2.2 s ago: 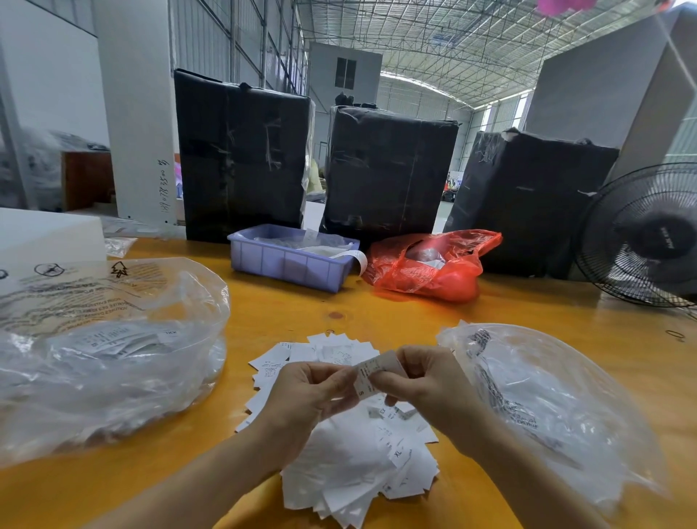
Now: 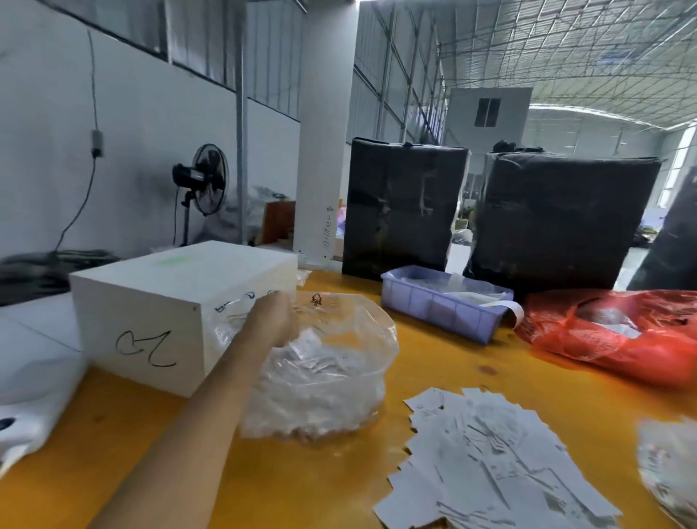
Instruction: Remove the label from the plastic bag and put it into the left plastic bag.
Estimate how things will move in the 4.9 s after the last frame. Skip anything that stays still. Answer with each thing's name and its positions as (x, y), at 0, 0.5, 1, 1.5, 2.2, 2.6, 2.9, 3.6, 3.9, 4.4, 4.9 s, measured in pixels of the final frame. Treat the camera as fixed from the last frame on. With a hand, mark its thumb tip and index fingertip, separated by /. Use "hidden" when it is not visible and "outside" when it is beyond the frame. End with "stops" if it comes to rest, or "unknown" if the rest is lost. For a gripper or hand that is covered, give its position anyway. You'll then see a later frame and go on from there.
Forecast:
small clear plastic sleeve: hidden hidden outside outside (641, 465) (501, 451) (508, 449) (544, 478) (538, 493) (515, 475) (497, 467)
left hand: (289, 329)/(290, 328) (399, 321)/(399, 311) (506, 468)/(538, 473) (537, 452)/(542, 450) (537, 472)/(533, 469) (505, 423)/(503, 428) (517, 431)/(509, 436) (544, 462)/(524, 437) (555, 466)/(546, 468) (511, 416)/(512, 414) (506, 422)/(493, 422)

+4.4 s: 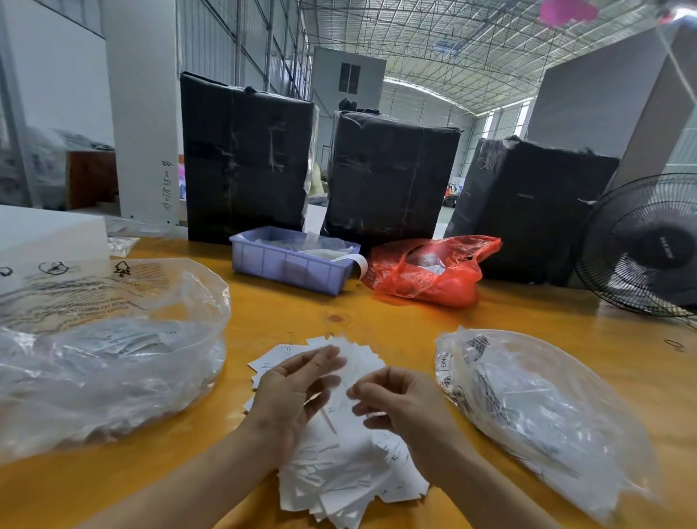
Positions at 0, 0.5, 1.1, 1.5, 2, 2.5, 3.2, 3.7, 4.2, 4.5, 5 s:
white printed label marked M: hidden hidden (373, 403) (372, 361) (385, 357) (378, 372) (376, 391) (386, 401) (389, 411) (393, 396) (394, 392)
small clear plastic sleeve: (338, 406) (325, 403) (324, 409) (332, 415) (333, 422) (336, 423) (340, 427) (348, 432) (350, 438) (349, 435) (348, 427)
left hand: (334, 355)/(339, 353) (331, 361)/(324, 364) (333, 367)/(326, 367) (340, 382)/(334, 372) (354, 391)/(341, 374) (354, 392)/(341, 371) (363, 401)/(351, 372) (361, 385)/(359, 370) (365, 428)/(355, 369) (367, 412)/(344, 369) (358, 399)/(337, 365)
right hand: (352, 390)/(352, 393) (334, 431)/(361, 383) (361, 411)/(364, 408) (380, 386)/(369, 375) (379, 366)/(392, 337) (377, 367)/(374, 358) (375, 383)/(370, 377) (384, 392)/(382, 391) (387, 404)/(384, 400) (393, 387)/(393, 392) (392, 383)/(396, 389)

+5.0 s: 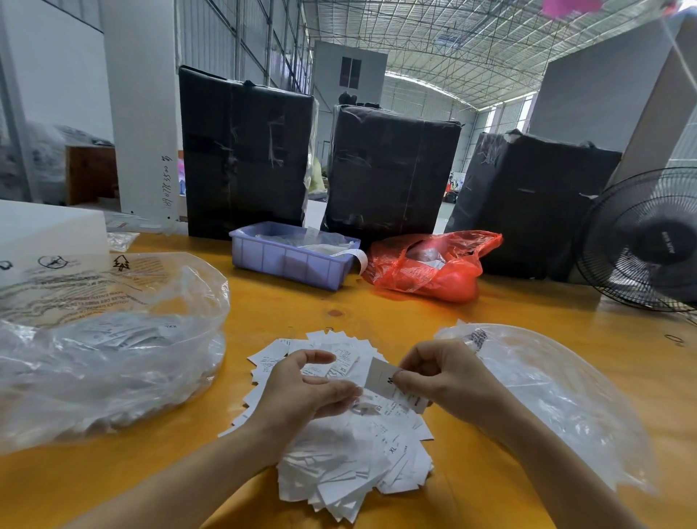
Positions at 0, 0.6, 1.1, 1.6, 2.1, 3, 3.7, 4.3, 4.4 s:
white printed label marked M: (392, 385) (386, 408) (377, 413) (367, 391) (343, 397) (362, 388) (275, 292) hidden hidden
small clear plastic sleeve: (346, 420) (347, 420) (358, 423) (361, 403) (343, 400) (362, 388) (275, 292) hidden hidden
left hand: (356, 392)/(336, 359) (360, 392)/(341, 357) (369, 406)/(351, 369) (366, 400)/(362, 390) (355, 374)/(345, 359) (354, 361)/(356, 382) (259, 289)/(259, 297) (119, 267)/(114, 263) (222, 274)/(224, 267)
right hand: (390, 376)/(394, 382) (379, 401)/(383, 406) (367, 421)/(374, 386) (376, 368)/(378, 363) (347, 411)/(348, 369) (375, 378)/(376, 370) (379, 377)/(373, 371) (417, 338)/(411, 331) (442, 324)/(438, 316)

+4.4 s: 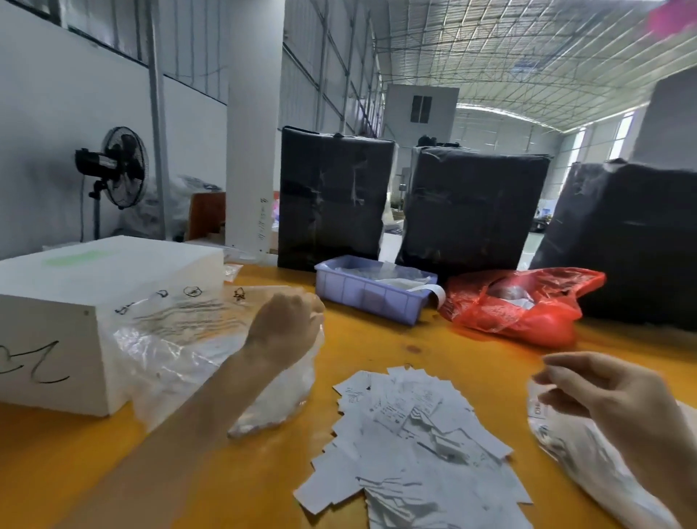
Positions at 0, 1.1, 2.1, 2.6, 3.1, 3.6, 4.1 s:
white printed label: hidden hidden hidden (458, 404) (464, 398) (466, 394) (461, 420)
small clear plastic sleeve: hidden (669, 437) (379, 394) (403, 422) (422, 440) (427, 453) (427, 452)
left hand: (323, 308)/(323, 302) (443, 435)/(409, 408) (389, 377)/(375, 363) (419, 406)/(407, 386) (440, 423)/(427, 400) (449, 438)/(437, 411) (440, 436)/(431, 409)
right hand: (547, 376)/(542, 367) (681, 432)/(675, 413) (406, 443)/(388, 393) (452, 396)/(450, 389) (455, 389)/(453, 380) (455, 385)/(456, 375) (450, 414)/(448, 405)

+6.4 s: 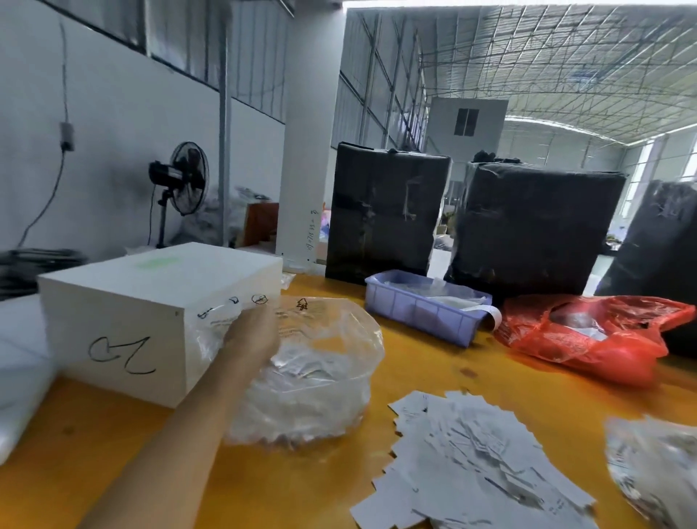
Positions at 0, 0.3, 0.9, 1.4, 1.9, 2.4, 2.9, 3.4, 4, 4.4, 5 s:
small clear plastic sleeve: hidden hidden outside (550, 471) (497, 463) (489, 457) (510, 458) (519, 483) (476, 459) (468, 463) (483, 475)

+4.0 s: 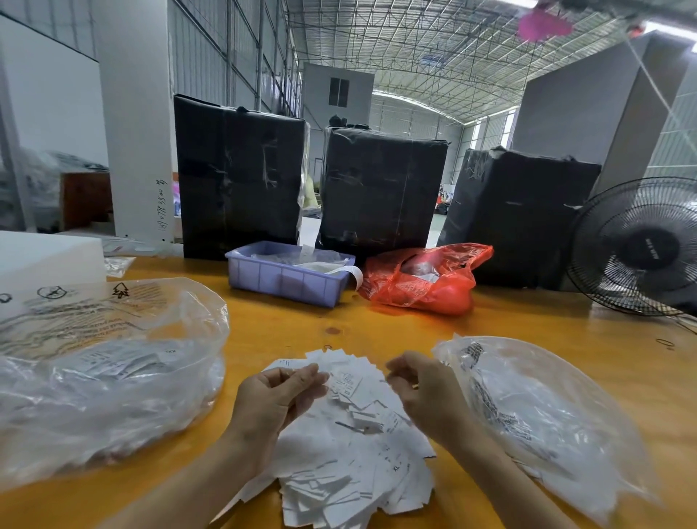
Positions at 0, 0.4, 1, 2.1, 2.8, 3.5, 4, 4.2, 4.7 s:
white printed label marked S: hidden hidden (386, 380) (371, 361) (365, 366) (361, 365) (359, 369) (360, 371) (371, 367)
small clear plastic sleeve: (321, 409) (316, 415) (329, 422) (337, 439) (336, 435) (337, 435) (337, 437) (337, 430) (337, 431)
left hand: (317, 368)/(318, 374) (321, 377)/(319, 381) (335, 387)/(336, 393) (351, 404)/(354, 405) (346, 403)/(344, 400) (350, 403)/(347, 402) (349, 402)/(347, 403) (339, 395)/(339, 396) (336, 386)/(344, 399)
right hand: (393, 374)/(385, 364) (379, 399)/(380, 367) (389, 367)/(380, 353) (362, 371)/(370, 359) (358, 376)/(363, 366) (355, 374)/(360, 366) (354, 375)/(360, 370) (355, 379)/(361, 374) (366, 372)/(372, 371)

